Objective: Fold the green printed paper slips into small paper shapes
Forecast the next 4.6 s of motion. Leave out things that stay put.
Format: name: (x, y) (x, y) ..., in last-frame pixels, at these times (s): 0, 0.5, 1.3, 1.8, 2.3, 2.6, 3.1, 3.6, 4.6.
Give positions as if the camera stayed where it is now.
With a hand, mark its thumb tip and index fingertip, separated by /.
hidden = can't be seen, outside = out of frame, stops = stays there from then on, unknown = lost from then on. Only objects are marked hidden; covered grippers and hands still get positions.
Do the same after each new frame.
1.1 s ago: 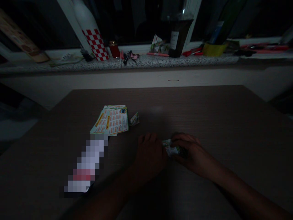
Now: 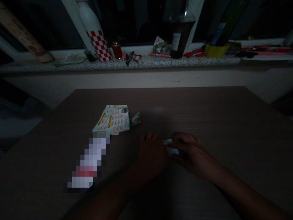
left hand: (166, 147)/(162, 146) (169, 154)/(162, 147) (168, 153)/(160, 148) (157, 146)/(153, 146) (159, 152)/(162, 146) (165, 150)/(166, 149) (169, 150)/(169, 147) (169, 154)/(171, 154) (162, 148)/(162, 150)
right hand: (176, 156)/(166, 146) (175, 157)/(167, 146) (174, 156)/(166, 146) (175, 156)/(167, 146) (177, 158)/(167, 148) (176, 160)/(171, 152) (183, 155)/(181, 153) (176, 157)/(174, 159) (179, 156)/(177, 159)

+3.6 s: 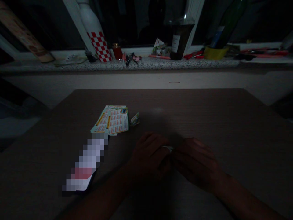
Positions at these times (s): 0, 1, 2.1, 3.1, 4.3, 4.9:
green and white printed paper slip: (168, 149) (169, 150) (169, 154) (173, 158) (175, 158) (173, 153)
left hand: (168, 155)/(170, 156) (161, 150)/(161, 151) (165, 145)/(165, 145) (168, 148)/(170, 156) (172, 155)/(174, 159) (168, 151)/(171, 155)
right hand: (175, 159)/(173, 161) (178, 158)/(176, 160) (182, 151)/(177, 148) (175, 160)/(176, 164) (175, 157)/(176, 165) (177, 154)/(185, 163)

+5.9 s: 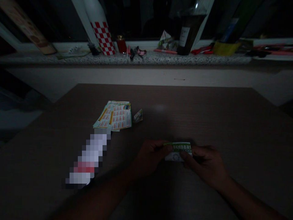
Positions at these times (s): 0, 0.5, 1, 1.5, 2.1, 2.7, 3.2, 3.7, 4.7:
green and white printed paper slip: (178, 152) (178, 151) (179, 151) (180, 151) (179, 153) (177, 152) (179, 150) (175, 147) (175, 145)
left hand: (173, 148)/(176, 152) (173, 148)/(175, 153) (172, 148)/(173, 155) (174, 156)/(174, 160) (173, 157)/(173, 159) (170, 153)/(170, 156) (172, 153)/(173, 158) (170, 149)/(171, 154) (169, 147)/(170, 152)
right hand: (181, 153)/(181, 161) (181, 153)/(180, 159) (182, 152)/(185, 163) (181, 154)/(180, 158) (188, 150)/(190, 168) (195, 147)/(191, 160) (179, 152)/(178, 158) (181, 151)/(181, 161) (179, 154)/(182, 167)

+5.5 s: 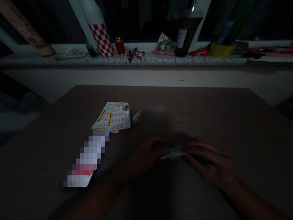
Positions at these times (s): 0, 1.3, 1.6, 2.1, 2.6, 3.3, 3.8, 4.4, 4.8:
green and white printed paper slip: (173, 153) (174, 156) (172, 152) (176, 147) (176, 151) (175, 154) (175, 159) (178, 153) (177, 150)
left hand: (166, 150)/(167, 150) (171, 157)/(172, 157) (162, 151)/(164, 151) (156, 146)/(156, 141) (170, 155)/(170, 157) (173, 162)/(170, 166) (171, 163)/(170, 167) (174, 160)/(166, 167) (172, 155)/(164, 165)

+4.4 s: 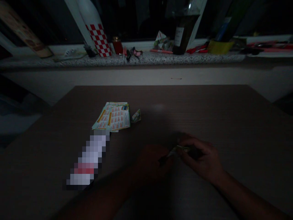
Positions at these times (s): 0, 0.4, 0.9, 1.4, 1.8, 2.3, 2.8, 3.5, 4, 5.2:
green and white printed paper slip: (177, 150) (176, 148) (172, 146) (179, 144) (180, 141) (173, 148) stops
left hand: (173, 157)/(165, 164) (170, 152)/(163, 162) (168, 150)/(164, 161) (175, 155)/(174, 152) (169, 160)/(177, 142) (166, 162)/(171, 161) (167, 162)/(170, 160) (166, 150)/(164, 151) (166, 149)/(164, 149) (167, 149)/(163, 148)
right hand: (179, 150)/(179, 148) (184, 143)/(181, 140) (184, 143)/(183, 140) (178, 147)/(182, 159) (183, 144)/(186, 154) (179, 147)/(182, 148) (177, 153)/(172, 147) (179, 155)/(172, 148) stops

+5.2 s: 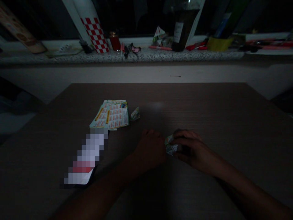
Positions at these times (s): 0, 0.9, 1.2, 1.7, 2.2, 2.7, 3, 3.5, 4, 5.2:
green and white printed paper slip: (171, 145) (171, 145) (170, 144) (170, 145) (166, 145) (168, 141) (172, 145) hidden hidden (178, 152)
left hand: (166, 147)/(162, 146) (165, 146)/(162, 146) (172, 150)/(163, 145) (172, 152)/(162, 146) (158, 146)/(152, 146) (164, 149)/(164, 145) (168, 146)/(168, 146) (172, 154)/(172, 155) (172, 158)/(172, 158) (169, 157)/(173, 145)
right hand: (176, 153)/(170, 145) (176, 153)/(168, 146) (177, 153)/(168, 146) (177, 153)/(167, 146) (176, 154)/(168, 146) (176, 151)/(169, 147) (179, 149)/(175, 147) (179, 156)/(175, 156) (180, 158)/(174, 162) (178, 141)/(176, 138)

